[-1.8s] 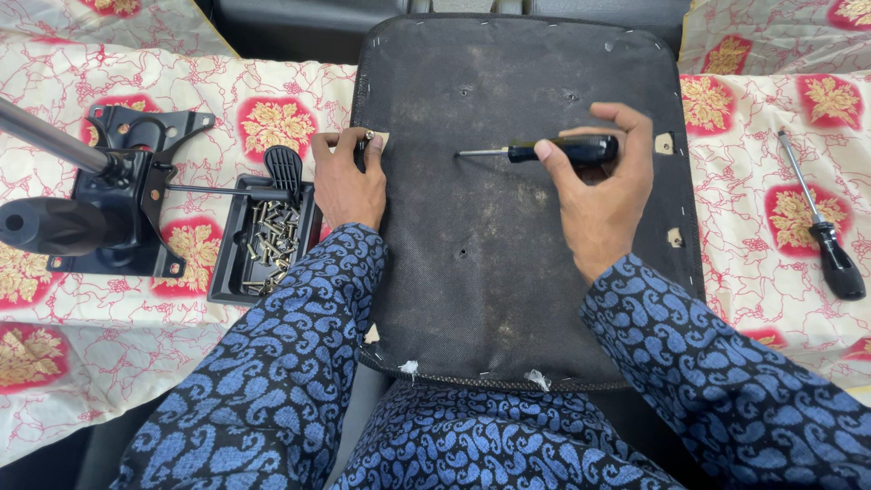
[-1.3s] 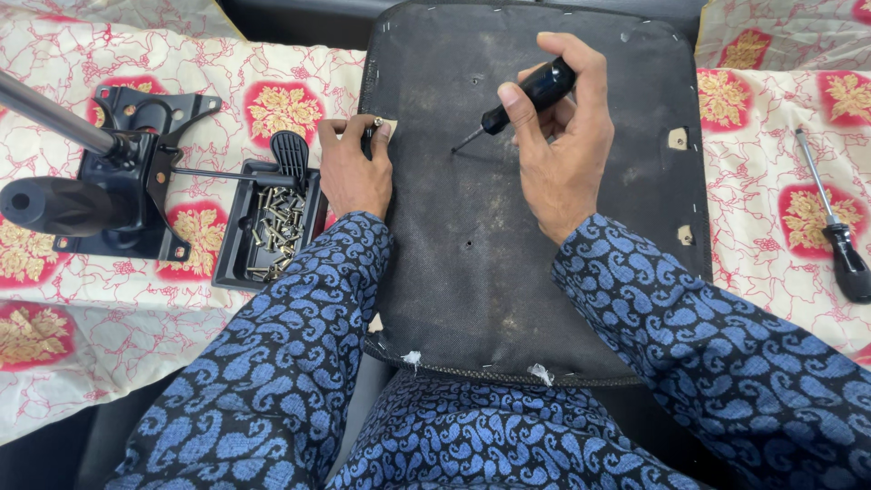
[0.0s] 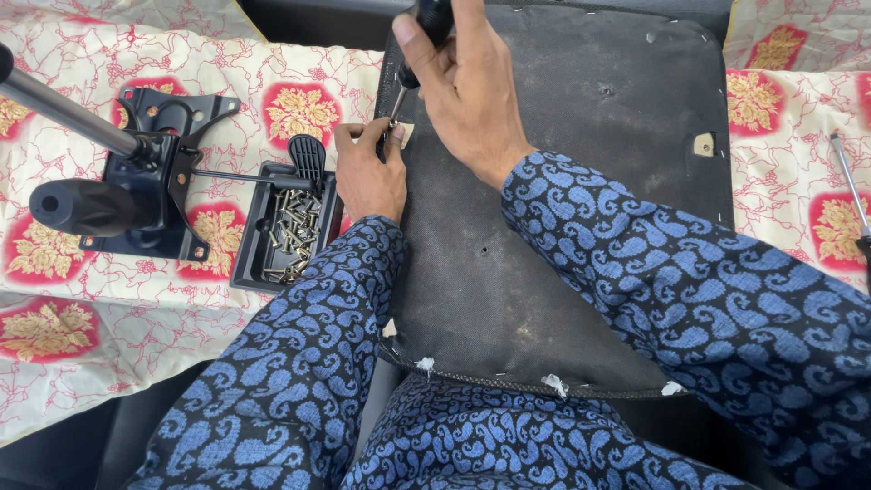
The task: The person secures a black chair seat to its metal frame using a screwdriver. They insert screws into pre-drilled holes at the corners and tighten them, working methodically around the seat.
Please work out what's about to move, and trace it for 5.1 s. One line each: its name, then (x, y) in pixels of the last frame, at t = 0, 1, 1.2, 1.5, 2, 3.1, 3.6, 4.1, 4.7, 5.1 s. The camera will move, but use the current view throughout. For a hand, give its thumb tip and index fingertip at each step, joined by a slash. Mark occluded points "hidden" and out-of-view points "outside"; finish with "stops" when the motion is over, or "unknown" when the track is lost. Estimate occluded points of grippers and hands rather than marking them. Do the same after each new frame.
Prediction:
black-handled screwdriver: (419, 49) (387, 55) (379, 54) (380, 51) stops
right hand: (402, 34)/outside (371, 13)/(376, 22) (375, 27)/(382, 43) (376, 15)/(384, 47) (385, 5)/(389, 23) (391, 7)/outside (378, 12)/outside outside (380, 7)/outside (391, 0)/outside

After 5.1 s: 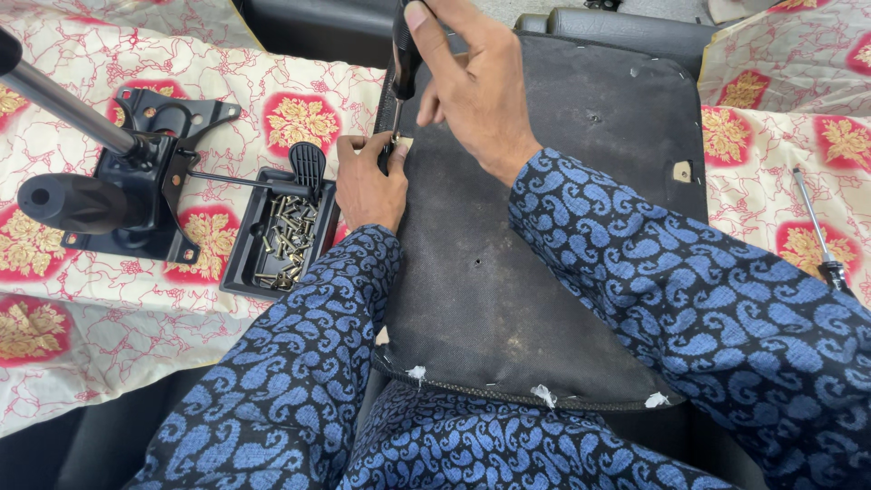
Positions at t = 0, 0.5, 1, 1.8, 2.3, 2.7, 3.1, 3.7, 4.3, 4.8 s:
right hand: (413, 25)/outside (413, 23)/outside (422, 23)/outside (396, 57)/outside (387, 37)/outside (405, 36)/outside (415, 25)/outside (410, 23)/outside (399, 36)/outside (407, 37)/outside

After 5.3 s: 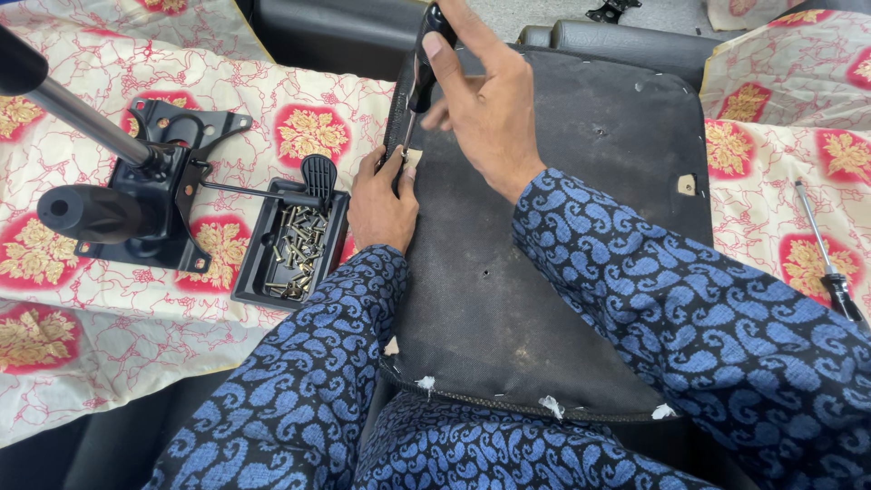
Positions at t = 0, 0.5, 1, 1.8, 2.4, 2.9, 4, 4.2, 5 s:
right hand: (431, 48)/outside (429, 50)/outside (434, 50)/outside (410, 46)/outside (422, 43)/outside (419, 41)/outside (436, 41)/outside (420, 50)/(422, 5) (427, 43)/outside

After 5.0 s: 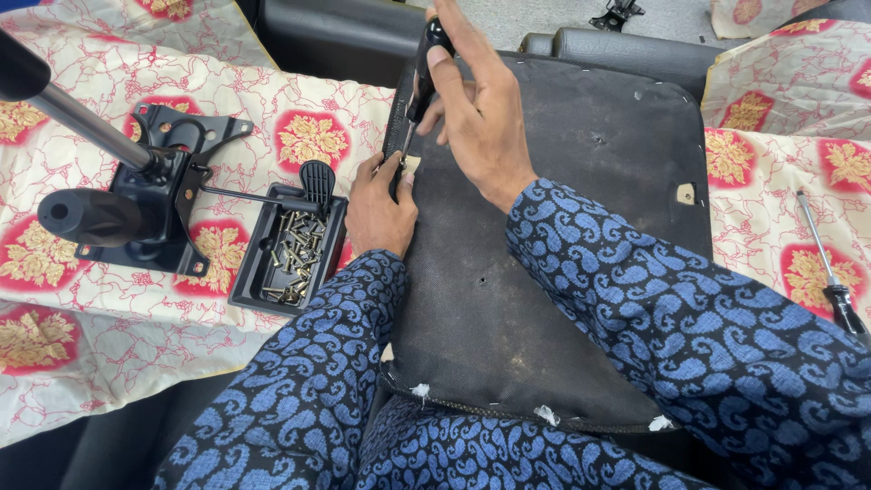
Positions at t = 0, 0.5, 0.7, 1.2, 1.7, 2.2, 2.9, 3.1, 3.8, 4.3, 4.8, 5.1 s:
right hand: (427, 53)/outside (433, 58)/outside (435, 67)/(445, 3) (432, 63)/outside (439, 56)/outside (439, 62)/(438, 0) (423, 59)/(432, 6) (427, 54)/(437, 2) (437, 60)/(445, 2) (460, 53)/outside (432, 58)/(431, 1) (423, 65)/(425, 16)

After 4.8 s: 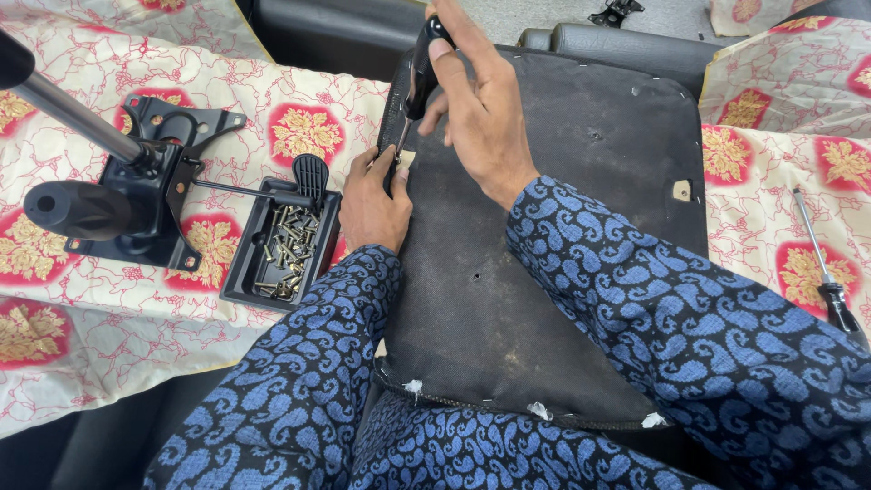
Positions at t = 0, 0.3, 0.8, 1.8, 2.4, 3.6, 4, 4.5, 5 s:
right hand: (432, 51)/outside (423, 58)/(425, 7) (417, 55)/(422, 1) (426, 51)/outside (436, 57)/outside (445, 60)/(448, 10) (445, 58)/(447, 6) (440, 60)/outside (446, 58)/outside

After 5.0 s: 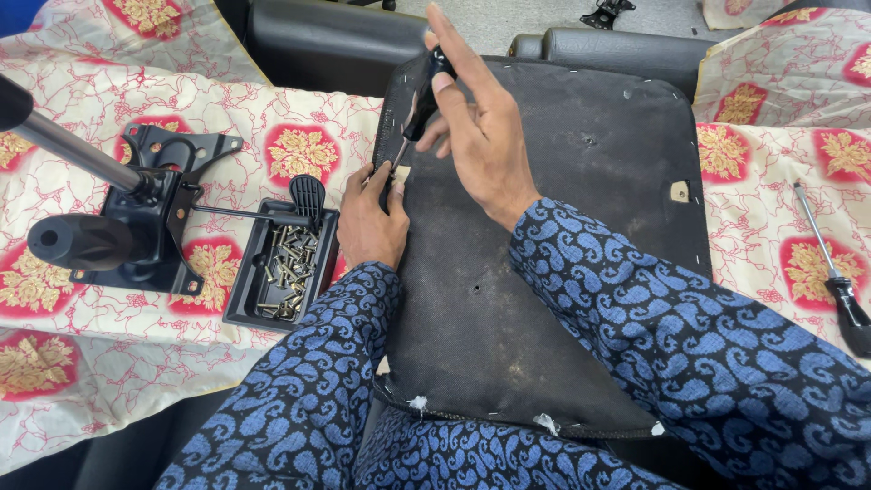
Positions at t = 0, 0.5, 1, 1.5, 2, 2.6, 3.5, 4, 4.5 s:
black-handled screwdriver: (422, 113) (407, 118) (399, 117) (413, 114) (407, 117) (419, 110) (422, 105) (421, 113) (418, 116)
right hand: (433, 79)/(430, 13) (414, 88)/(412, 23) (398, 87)/(397, 21) (418, 82)/(422, 19) (416, 84)/(415, 22) (433, 80)/(436, 12) (431, 72)/(437, 8) (436, 81)/(440, 13) (428, 85)/(429, 21)

